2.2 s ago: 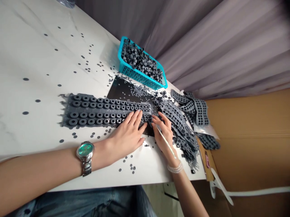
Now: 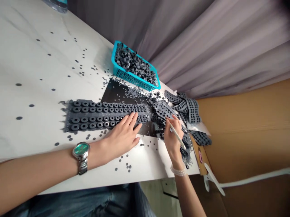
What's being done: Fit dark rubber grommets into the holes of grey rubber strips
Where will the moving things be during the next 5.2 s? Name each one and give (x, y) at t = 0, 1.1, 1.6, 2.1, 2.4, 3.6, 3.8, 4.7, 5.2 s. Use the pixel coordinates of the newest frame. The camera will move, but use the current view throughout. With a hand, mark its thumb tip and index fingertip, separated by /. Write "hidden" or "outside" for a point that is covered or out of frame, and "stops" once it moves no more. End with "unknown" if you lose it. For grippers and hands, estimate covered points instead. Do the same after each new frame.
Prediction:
white pen-shaped tool: (177, 136) (157, 146) (167, 134) (173, 124) (174, 117) (160, 116) (158, 116) (169, 117) (163, 116)
grey rubber strip with rows of grommets: (108, 116) (110, 115) (109, 115) (112, 114) (114, 113) (112, 106) (113, 107) (126, 111) (126, 111)
left hand: (140, 136)/(142, 122) (147, 137)/(146, 122) (147, 137)/(147, 123) unknown
right hand: (166, 121)/(163, 119) (149, 129)/(146, 125) (163, 121)/(161, 118) (170, 113)/(167, 112) (165, 109)/(161, 112) (148, 118)/(145, 122) (148, 118)/(146, 124) (154, 113)/(152, 116) (149, 114)/(147, 118)

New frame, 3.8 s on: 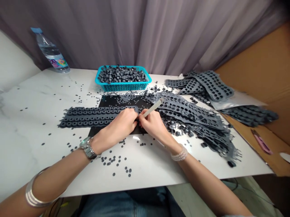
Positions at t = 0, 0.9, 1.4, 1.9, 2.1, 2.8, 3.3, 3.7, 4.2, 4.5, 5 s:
white pen-shaped tool: (151, 109) (163, 105) (158, 107) (156, 108) (153, 105) (169, 108) (157, 109) (153, 111) (152, 110) (164, 105) (155, 106)
small bunch of dark rubber grommets: hidden (126, 105) hidden hidden hidden (125, 105) (117, 113) (117, 113) (117, 113) (117, 113) hidden
left hand: (135, 119)/(136, 123) (124, 107)/(126, 103) (133, 107)/(135, 111) (137, 117)/(139, 116) (134, 111)/(134, 112) (124, 103)/(124, 102) (123, 106)/(126, 104) (131, 122)/(134, 121) (125, 108)/(125, 109) (124, 106)/(124, 103) (128, 110)/(133, 107)
right hand: (142, 116)/(141, 122) (145, 107)/(145, 112) (143, 111)/(142, 116) (142, 112)/(141, 118) (142, 113)/(141, 118) (150, 104)/(150, 110) (140, 113)/(140, 117) (138, 115)/(138, 121) (138, 116)/(137, 121) (143, 109)/(142, 113) (139, 111)/(138, 116)

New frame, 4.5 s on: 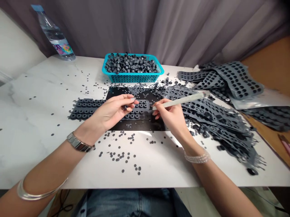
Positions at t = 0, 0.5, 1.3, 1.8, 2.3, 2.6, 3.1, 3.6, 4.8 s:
white pen-shaped tool: (179, 101) (167, 101) (161, 100) (186, 100) (194, 106) (195, 108) (170, 103) (166, 106) (173, 103)
small bunch of dark rubber grommets: (126, 107) hidden hidden hidden (147, 111) (144, 109) (125, 109) hidden (126, 104)
left hand: (134, 100)/(134, 96) (137, 105)/(143, 101) (140, 107)/(141, 109) (141, 105)/(142, 102) (146, 109)/(154, 108) (142, 107)/(149, 106) (132, 103)/(137, 99) (137, 117)/(139, 115) (130, 98)/(133, 97)
right hand: (155, 104)/(153, 109) (149, 106)/(148, 112) (148, 107)/(147, 113) (160, 98)/(158, 104) (162, 98)/(158, 105) (161, 99)/(158, 105) (146, 106)/(147, 111) (144, 111)/(146, 115) (148, 104)/(151, 110)

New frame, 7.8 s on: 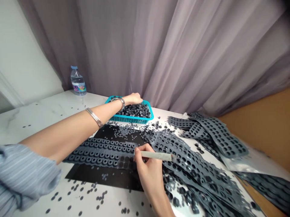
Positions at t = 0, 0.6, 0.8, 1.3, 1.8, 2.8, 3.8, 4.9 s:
white pen-shaped tool: (155, 156) (154, 148) (147, 144) (155, 148) (144, 150) (147, 148) (151, 150) (161, 148)
grey rubber strip with rows of grommets: (102, 153) (102, 153) (102, 153) (102, 153) (95, 149) (91, 155) stops
left hand: (143, 102)/(143, 102) (117, 120)/(124, 118) (116, 135)/(123, 131) (109, 128)/(116, 121) (117, 155)/(123, 153) (111, 140)/(112, 140) (114, 142)/(115, 142) (135, 139)/(146, 132)
right hand: (137, 146)/(137, 156) (134, 143)/(135, 149) (127, 144)/(130, 149) (135, 143)/(138, 148) (126, 150)/(127, 156) (127, 148)/(127, 154) (130, 146)/(132, 154) (141, 145)/(141, 149)

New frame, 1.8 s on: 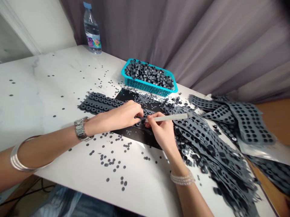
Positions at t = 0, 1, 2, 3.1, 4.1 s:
white pen-shaped tool: (168, 118) (171, 117) (178, 119) (189, 119) (166, 119)
left hand: (138, 118)/(142, 118) (136, 102)/(136, 103) (139, 105)/(140, 105) (158, 107)/(169, 103) (138, 100)/(138, 99)
right hand: (148, 115)/(148, 121) (150, 113)/(149, 119) (154, 112)/(154, 119) (164, 113)/(164, 117) (146, 119)/(146, 125)

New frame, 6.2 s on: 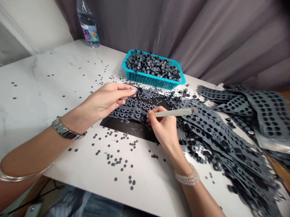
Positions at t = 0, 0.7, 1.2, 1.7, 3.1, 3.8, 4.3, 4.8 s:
white pen-shaped tool: (172, 113) (186, 114) (178, 114) (173, 116) (173, 112) (165, 111) (169, 113) (173, 113)
left hand: (138, 92)/(138, 93) (144, 99)/(144, 99) (140, 99)/(141, 101) (141, 122)/(142, 121) (137, 102)/(144, 99) (140, 110)/(142, 115) (138, 106)/(138, 108) (139, 121)/(143, 116)
right hand: (150, 110)/(150, 117) (163, 109)/(163, 115) (153, 113)/(154, 119) (150, 115)/(151, 122) (149, 109)/(150, 115) (147, 110)/(147, 117) (148, 110)/(149, 116) (151, 114)/(151, 120)

